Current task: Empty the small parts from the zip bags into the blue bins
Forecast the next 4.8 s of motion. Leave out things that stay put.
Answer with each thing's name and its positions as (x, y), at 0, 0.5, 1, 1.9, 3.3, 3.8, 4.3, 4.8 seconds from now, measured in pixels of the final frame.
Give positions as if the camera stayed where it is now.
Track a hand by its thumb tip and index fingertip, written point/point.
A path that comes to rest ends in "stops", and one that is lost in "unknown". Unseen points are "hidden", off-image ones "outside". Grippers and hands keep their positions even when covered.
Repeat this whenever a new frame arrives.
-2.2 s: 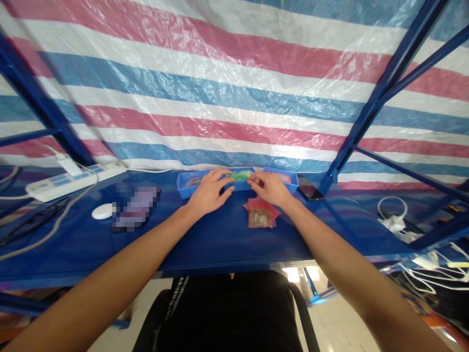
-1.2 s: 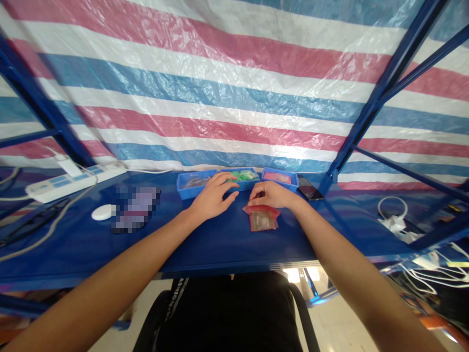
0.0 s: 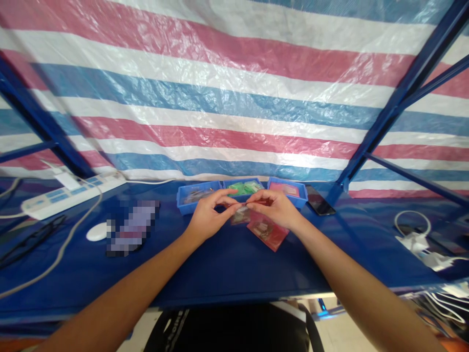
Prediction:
pink zip bag with small parts: (242, 212) (240, 206) (255, 202) (242, 208) (239, 215) (242, 207) (243, 196) (243, 199)
left hand: (241, 206)/(238, 193) (237, 205)/(234, 187) (243, 214)/(242, 195) (238, 204)/(236, 190) (240, 210)/(232, 179) (241, 211)/(237, 193) (237, 203)/(229, 188) (238, 204)/(230, 187)
right hand: (248, 208)/(247, 205) (247, 209)/(250, 204) (248, 204)/(251, 192) (251, 204)/(253, 198) (245, 208)/(246, 202) (245, 211)/(245, 206) (251, 202)/(249, 187) (250, 204)/(245, 197)

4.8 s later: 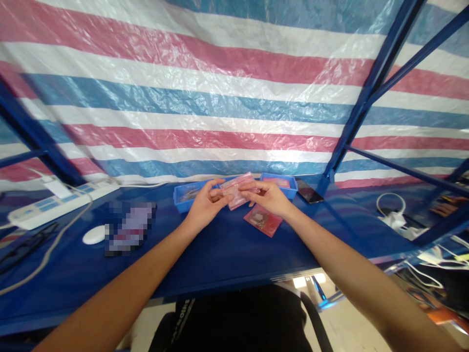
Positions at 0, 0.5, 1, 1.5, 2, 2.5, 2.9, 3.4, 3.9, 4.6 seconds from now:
pink zip bag with small parts: (237, 191) (279, 169) (272, 180) (274, 179) (270, 179) (275, 182) stops
pink zip bag with small parts: (263, 219) (263, 219) (263, 219) (263, 219) (263, 219) (263, 219) (263, 219) (260, 220) (235, 200) (239, 202)
left hand: (233, 196)/(225, 183) (233, 197)/(230, 186) (234, 198)/(232, 188) (234, 198)/(230, 185) (234, 198)/(229, 183) (245, 217)/(247, 210) (256, 234)/(261, 223) (258, 235)/(264, 226) (234, 196)/(234, 196) (238, 199)/(235, 192)
right hand: (244, 194)/(240, 190) (279, 171)/(279, 168) (275, 179)/(273, 177) (280, 176)/(280, 175) (270, 179)/(269, 177) (269, 180)/(269, 179) (271, 175)/(270, 173) (265, 176)/(263, 175) (261, 177)/(261, 181) (250, 199)/(250, 193)

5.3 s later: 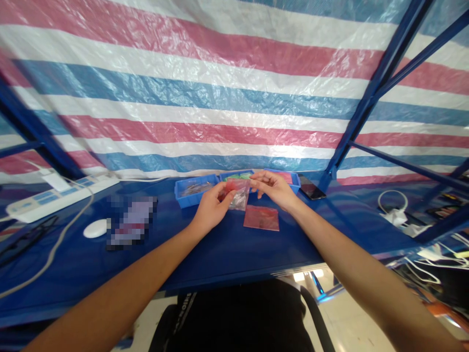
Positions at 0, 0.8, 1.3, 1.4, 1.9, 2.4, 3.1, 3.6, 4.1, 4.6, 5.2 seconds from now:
pink zip bag with small parts: (237, 194) (241, 195) (240, 194) (240, 195) (242, 198) (241, 192) (278, 174) (271, 176) (269, 177) (274, 177) (274, 177)
pink zip bag with small parts: (262, 218) (262, 218) (262, 218) (262, 218) (262, 218) (262, 218) (262, 218) (262, 218) (261, 219) (261, 219) (250, 209)
left hand: (238, 193)/(238, 190) (250, 205)/(250, 193) (238, 191)/(238, 189) (240, 193)/(239, 188) (244, 200)/(240, 187) (242, 196)/(237, 185) (240, 196)/(238, 188) (254, 229)/(261, 211) (253, 227)/(259, 218) (253, 227)/(256, 227) (242, 196)/(242, 199)
right hand: (252, 185)/(251, 181) (248, 197)/(246, 194) (248, 195)/(248, 187) (247, 199)/(247, 193) (248, 195)/(249, 193) (246, 200)/(243, 195) (287, 173)/(279, 169) (275, 183)/(269, 177) (271, 184)/(270, 175) (270, 180)/(272, 187) (256, 190)/(252, 192)

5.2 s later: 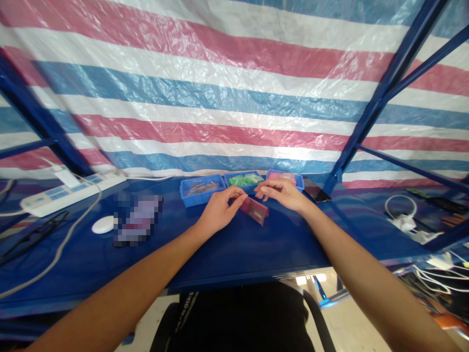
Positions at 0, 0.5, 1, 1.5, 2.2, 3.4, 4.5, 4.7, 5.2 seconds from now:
pink zip bag with small parts: (255, 209) (247, 193) (252, 194) (245, 194) (255, 184) (255, 200) (284, 172) (282, 172) (282, 176)
left hand: (247, 197)/(247, 199) (248, 202)/(241, 183) (243, 196)/(238, 185) (246, 198)/(245, 197) (245, 196)/(245, 190) (252, 209)/(250, 196) (249, 201)/(248, 199) stops
right hand: (261, 191)/(256, 193) (259, 193)/(258, 193) (258, 194)/(262, 193) (258, 191)/(256, 193) (259, 189)/(261, 188) (260, 193)/(259, 190) (292, 164)/(292, 164) (288, 166)/(290, 164) (299, 176)/(289, 176)

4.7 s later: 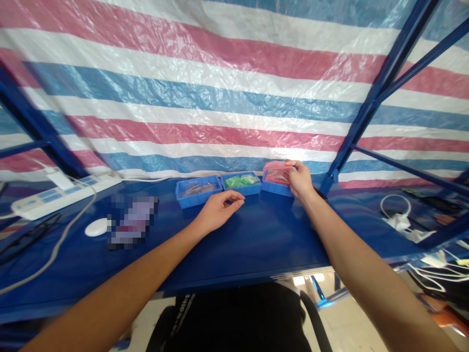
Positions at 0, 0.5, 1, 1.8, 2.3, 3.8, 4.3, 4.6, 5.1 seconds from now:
blue plastic bin: (279, 186) (279, 186) (279, 186) (279, 186) (279, 186) (283, 185) (273, 190) (270, 195) (262, 200)
stack of pink zip bags: hidden hidden hidden hidden hidden (284, 180) (279, 185) (276, 190) (271, 195)
left hand: (244, 202)/(244, 201) (244, 202)/(244, 202) (245, 204)/(245, 205) (245, 207)/(247, 208) (246, 208)/(247, 208) (245, 208)/(246, 209) (243, 207)/(242, 192) (248, 213)/(243, 188) (245, 204)/(237, 178)
right hand: (284, 167)/(286, 165) (295, 177)/(285, 176) (276, 180)/(275, 182) (282, 177)/(281, 175) (271, 178)/(270, 180) (298, 172)/(299, 166) (290, 171)/(291, 164) (286, 174)/(287, 167) (279, 177)/(278, 171)

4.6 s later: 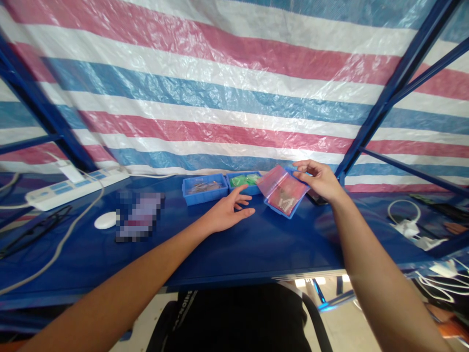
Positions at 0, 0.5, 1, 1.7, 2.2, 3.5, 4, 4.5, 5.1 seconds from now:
blue plastic bin: (287, 193) (280, 197) (276, 191) (267, 197) (268, 199) (269, 194) (269, 193) (283, 180) (293, 171)
stack of pink zip bags: (283, 190) (277, 195) (274, 194) (261, 201) (258, 202) (254, 210) (255, 214) (259, 209) (260, 211)
left hand: (254, 212)/(250, 186) (252, 203)/(244, 176) (262, 227)/(270, 205) (254, 208)/(251, 203) (250, 208)/(253, 179) (254, 216)/(265, 190) (256, 219)/(266, 201) (251, 217)/(261, 201) (250, 219)/(263, 204)
right hand: (294, 175)/(294, 167) (286, 177)/(285, 171) (285, 168)/(285, 169) (280, 176)/(268, 177) (273, 202)/(263, 168) (267, 196)/(262, 172) (266, 197)/(260, 171) (285, 169)/(282, 163) (296, 166)/(307, 156)

